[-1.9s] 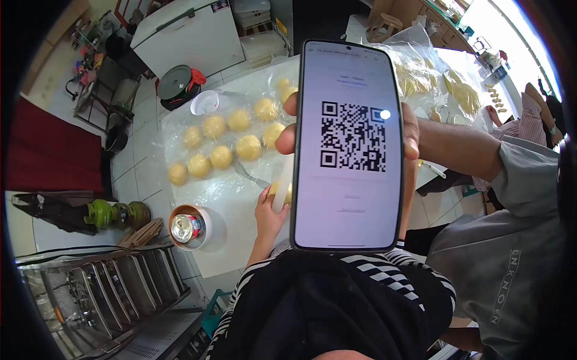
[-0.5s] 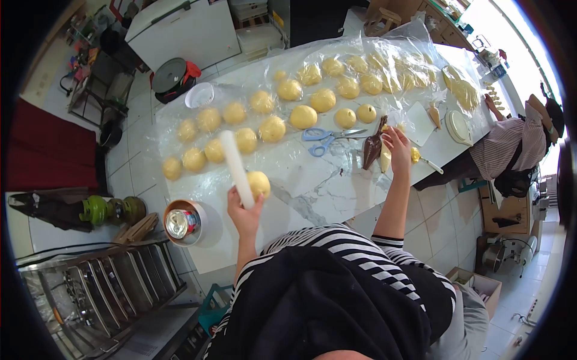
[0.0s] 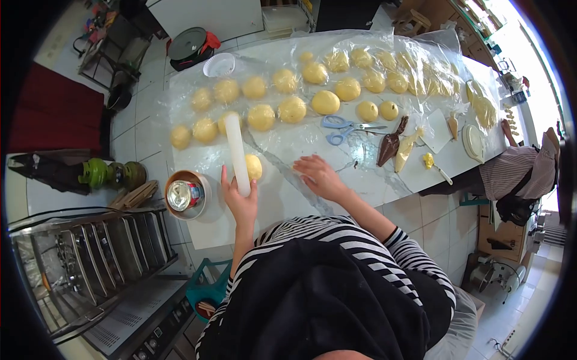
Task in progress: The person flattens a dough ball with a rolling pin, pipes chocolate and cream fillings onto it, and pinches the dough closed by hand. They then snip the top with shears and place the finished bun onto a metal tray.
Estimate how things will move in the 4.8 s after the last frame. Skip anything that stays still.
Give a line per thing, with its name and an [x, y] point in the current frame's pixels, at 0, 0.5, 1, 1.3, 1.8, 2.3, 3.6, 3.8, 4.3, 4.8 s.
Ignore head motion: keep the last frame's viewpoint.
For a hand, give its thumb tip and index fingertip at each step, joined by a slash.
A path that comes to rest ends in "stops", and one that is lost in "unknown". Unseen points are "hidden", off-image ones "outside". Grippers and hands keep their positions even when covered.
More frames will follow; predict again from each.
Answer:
white rolling pin: [238, 155] [220, 160] [215, 163] [220, 162] [216, 167] [267, 152] [250, 151] [285, 147] [287, 151] [287, 163]
left hand: [254, 179]/[244, 175] [239, 180]/[231, 180] [240, 179]/[239, 178] [243, 182]/[242, 183] [240, 185]/[238, 188] [273, 180]/[267, 182] [296, 201]/[297, 191] [290, 195]/[284, 204] [286, 192]/[281, 197] [285, 200]/[280, 198]
right hand: [305, 177]/[297, 167] [296, 204]/[284, 189] [308, 178]/[302, 167] [305, 189]/[306, 185] [296, 183]/[288, 163] [282, 163]/[278, 155] [257, 185]/[261, 181] [264, 161]/[268, 159] [272, 147]/[273, 150] [282, 136]/[282, 131]

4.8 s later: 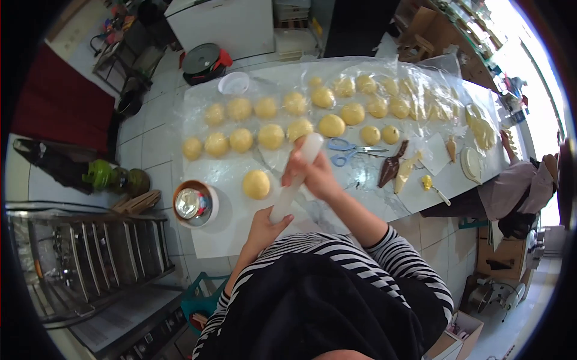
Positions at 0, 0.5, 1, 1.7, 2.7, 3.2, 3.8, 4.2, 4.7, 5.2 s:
white rolling pin: [296, 178] [219, 172] [205, 186] [270, 178] [295, 174] [296, 189] [297, 227] [266, 217] [252, 221] [277, 197]
yellow dough ball: [256, 184] [256, 184] [258, 186] [285, 200] [285, 200] [285, 200] [285, 200] [287, 203] [290, 184] [283, 206]
left hand: [291, 214]/[286, 212] [236, 203]/[235, 209] [223, 211]/[225, 220] [256, 207]/[243, 199] [274, 162]/[272, 157] [273, 175]/[270, 167] [269, 232]/[273, 220] [232, 222]/[230, 219] [230, 216]/[224, 216] [248, 212]/[241, 205]
right hand: [294, 153]/[294, 148] [268, 189]/[264, 152] [263, 196]/[254, 177] [293, 208]/[301, 175] [303, 166]/[312, 159] [305, 174]/[311, 166] [312, 228]/[306, 208] [294, 205]/[302, 193] [297, 196]/[296, 183] [300, 221]/[297, 197]

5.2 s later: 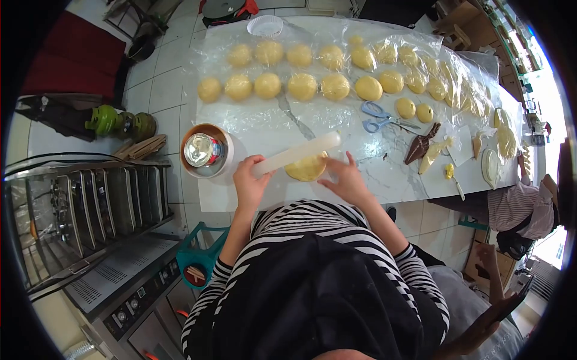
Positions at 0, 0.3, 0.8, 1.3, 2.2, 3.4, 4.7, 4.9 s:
white rolling pin: [297, 153] [306, 162] [306, 147] [307, 172] [353, 151] stops
chocolate piping bag: [419, 146] [419, 146] [419, 146] [419, 146] [424, 142] [347, 156] [322, 150] [328, 161]
left hand: [268, 166]/[260, 158] [286, 169]/[281, 158] [278, 132]/[271, 144] [283, 156]/[276, 135] [301, 163]/[296, 141] [263, 166]/[266, 158] stops
right hand: [322, 184]/[323, 157] [328, 171]/[329, 140] [333, 134]/[339, 139] [324, 164]/[329, 139] [408, 145]/[423, 140] [363, 131]/[352, 151] [321, 139]/[320, 139] [327, 153]/[324, 142]

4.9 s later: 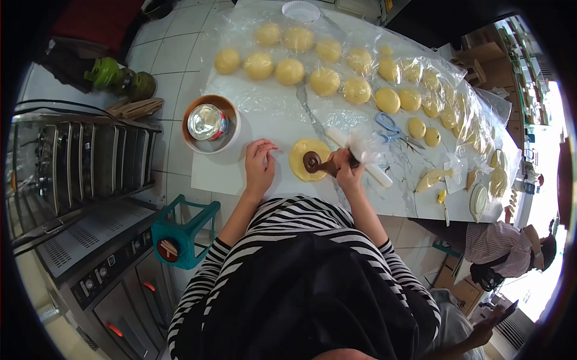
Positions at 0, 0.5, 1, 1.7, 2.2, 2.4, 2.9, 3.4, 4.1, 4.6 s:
chocolate piping bag: [335, 162] [339, 151] [360, 163] [408, 191] stops
cream piping bag: [431, 179] [431, 179] [431, 179] [434, 179] [451, 178] [405, 161] [341, 165] stops
left hand: [269, 152]/[275, 146] [268, 152]/[273, 146] [268, 152]/[274, 147] [272, 152]/[278, 147] [264, 152]/[269, 147] [312, 171]/[321, 173] [332, 156]/[346, 164] [330, 158]/[339, 162] [332, 161]/[340, 162] [333, 164]/[340, 164]
right hand: [336, 154]/[336, 142] [351, 134]/[345, 145] [382, 140]/[375, 150] [421, 179]/[425, 179] [460, 173]/[460, 169] [433, 154]/[420, 154] [365, 148]/[352, 166] [360, 149]/[347, 166] [357, 150]/[347, 167] [359, 152]/[350, 170]

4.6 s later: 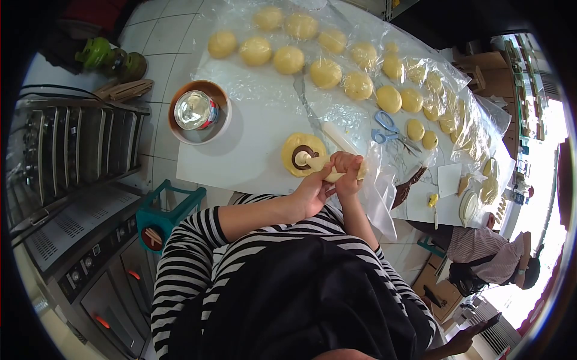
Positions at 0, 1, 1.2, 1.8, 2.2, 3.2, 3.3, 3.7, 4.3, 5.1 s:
cream piping bag: [334, 168] [348, 164] [321, 171] [347, 158] [269, 118] [264, 136] stops
left hand: [329, 162]/[335, 162] [274, 156]/[281, 173] [243, 143]/[253, 156] [263, 145]/[265, 133] [274, 140]/[266, 101] [292, 161]/[303, 136] [294, 164]/[304, 139] [298, 167]/[306, 142] [307, 164]/[301, 150] [303, 156]/[301, 152]
right hand: [358, 153]/[346, 171] [385, 157]/[365, 171] [317, 170]/[314, 178] [374, 127]/[361, 136] [311, 140]/[325, 107] [312, 168]/[316, 143] [312, 166]/[314, 142] [312, 170]/[313, 145] [312, 167]/[309, 147] [312, 164]/[310, 150]

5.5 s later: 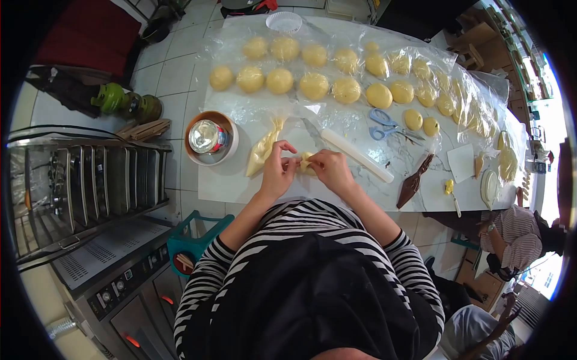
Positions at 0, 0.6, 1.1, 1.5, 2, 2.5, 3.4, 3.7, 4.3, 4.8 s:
left hand: [297, 159]/[290, 145] [283, 149]/[308, 151] [291, 153]/[312, 152] [303, 169]/[307, 143] [314, 181]/[311, 148] [312, 172]/[313, 147] [298, 155]/[307, 135] [291, 162]/[314, 149] [298, 166]/[309, 148] [318, 179]/[308, 155]
right hand: [315, 164]/[309, 156] [320, 159]/[315, 146] [321, 159]/[318, 152] [326, 157]/[328, 144] [328, 167]/[324, 157] stops

